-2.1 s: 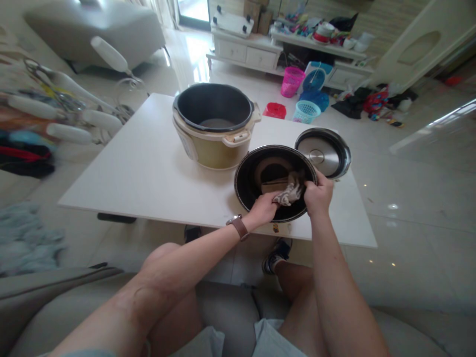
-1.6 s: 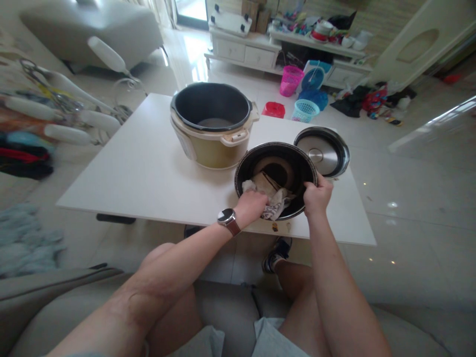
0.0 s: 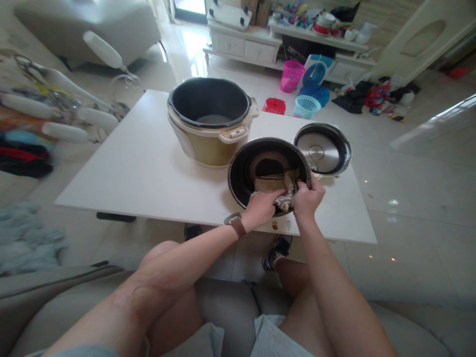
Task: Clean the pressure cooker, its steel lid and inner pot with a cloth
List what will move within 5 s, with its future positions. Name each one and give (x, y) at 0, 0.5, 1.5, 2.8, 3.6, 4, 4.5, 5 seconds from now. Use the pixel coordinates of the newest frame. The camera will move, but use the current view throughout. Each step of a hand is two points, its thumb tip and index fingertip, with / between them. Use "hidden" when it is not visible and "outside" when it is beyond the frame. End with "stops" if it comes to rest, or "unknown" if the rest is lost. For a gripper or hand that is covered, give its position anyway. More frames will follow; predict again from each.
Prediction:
beige patterned cloth: (278, 191) (266, 192) hidden (280, 198) (273, 173) (229, 138) (242, 143) (262, 158)
left hand: (271, 203)/(286, 191) (263, 199)/(264, 203) unknown
right hand: (300, 181)/(297, 169) (302, 182)/(301, 171) (301, 179)/(296, 165) (299, 180)/(297, 171) (265, 207)/(270, 208) (277, 183)/(280, 191) (304, 165)/(309, 184) (303, 159)/(309, 180)

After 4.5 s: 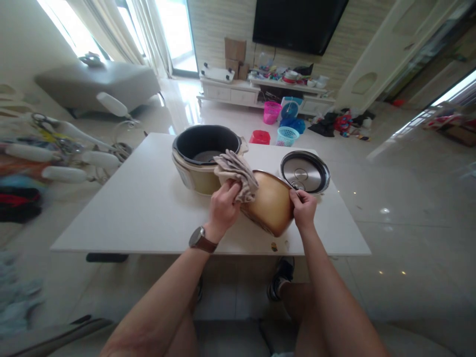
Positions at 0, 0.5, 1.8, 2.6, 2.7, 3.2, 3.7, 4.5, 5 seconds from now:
golden inner pot with black interior: (268, 201) (270, 203) (273, 204) (278, 207) (278, 207) (272, 204) stops
beige patterned cloth: (237, 176) (254, 185) (262, 188) (255, 188) (255, 188) (241, 186) (257, 190) (251, 185) (257, 187)
left hand: (238, 193)/(245, 189) (254, 203)/(263, 191) (261, 206)/(269, 185) (258, 199)/(260, 185) (258, 198)/(260, 184) (246, 189)/(249, 181) (257, 206)/(263, 186) (253, 198)/(256, 183) (259, 202)/(261, 184)

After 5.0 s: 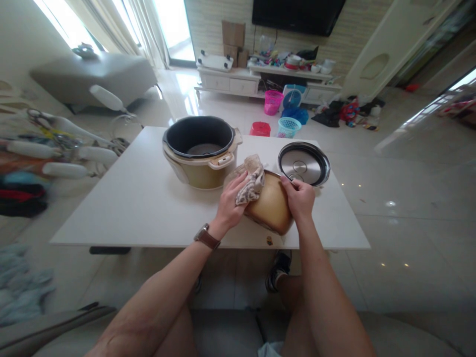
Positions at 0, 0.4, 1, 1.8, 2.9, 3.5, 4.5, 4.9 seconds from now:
beige patterned cloth: (250, 180) (234, 180) (246, 180) (235, 181) (238, 180) (228, 182) (231, 184) (241, 182)
left hand: (251, 196)/(254, 178) (240, 183)/(242, 177) (248, 197)/(252, 177) (239, 184)/(241, 176) (242, 186)/(244, 174) (235, 184)/(239, 180) (236, 185)/(240, 180) (245, 188)/(250, 182)

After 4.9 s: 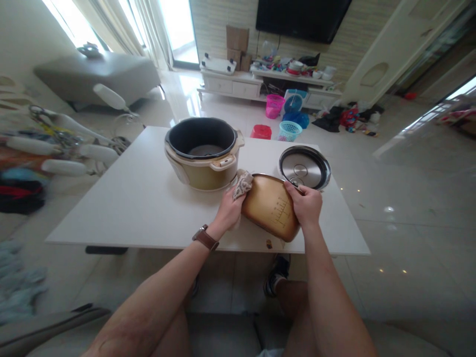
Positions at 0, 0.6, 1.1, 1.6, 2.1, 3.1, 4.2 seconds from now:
left hand: (247, 191)/(251, 184) (242, 192)/(244, 177) (243, 189)/(246, 180) (243, 190)/(246, 179) (248, 192)/(251, 180) (244, 188)/(247, 182) (242, 190)/(243, 177)
right hand: (285, 181)/(302, 202) (286, 184)/(295, 201) (280, 183)/(293, 199) (286, 186)/(297, 200) (285, 182)/(297, 199) (284, 185)/(289, 195) (286, 182)/(295, 200)

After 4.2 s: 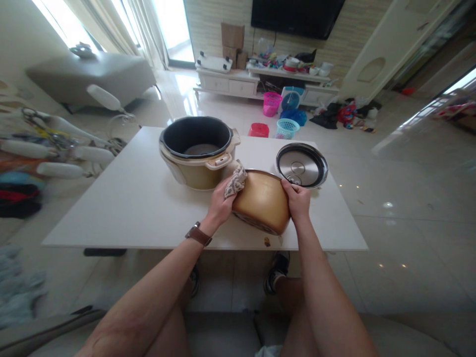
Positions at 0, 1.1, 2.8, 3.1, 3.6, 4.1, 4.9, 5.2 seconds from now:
beige patterned cloth: (235, 182) (239, 183) hidden (232, 183) (225, 186) stops

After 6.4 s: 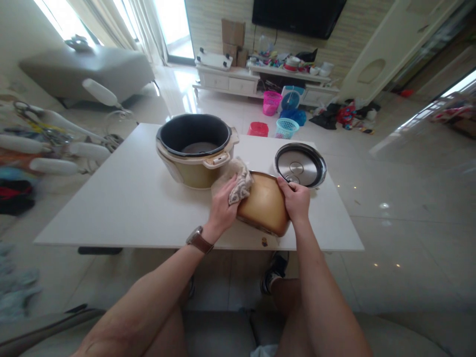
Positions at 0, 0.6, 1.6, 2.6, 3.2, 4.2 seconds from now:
golden inner pot with black interior: (263, 202) (259, 202) (257, 199) (258, 202) (255, 202) (252, 200)
beige patterned cloth: (237, 183) (226, 185) (224, 183) (225, 181) (226, 181) (219, 186)
left hand: (241, 195)/(244, 179) (231, 186)/(236, 184) (229, 184)/(234, 182) (230, 182)/(234, 179) (230, 186)/(233, 176) (225, 183)/(228, 184)

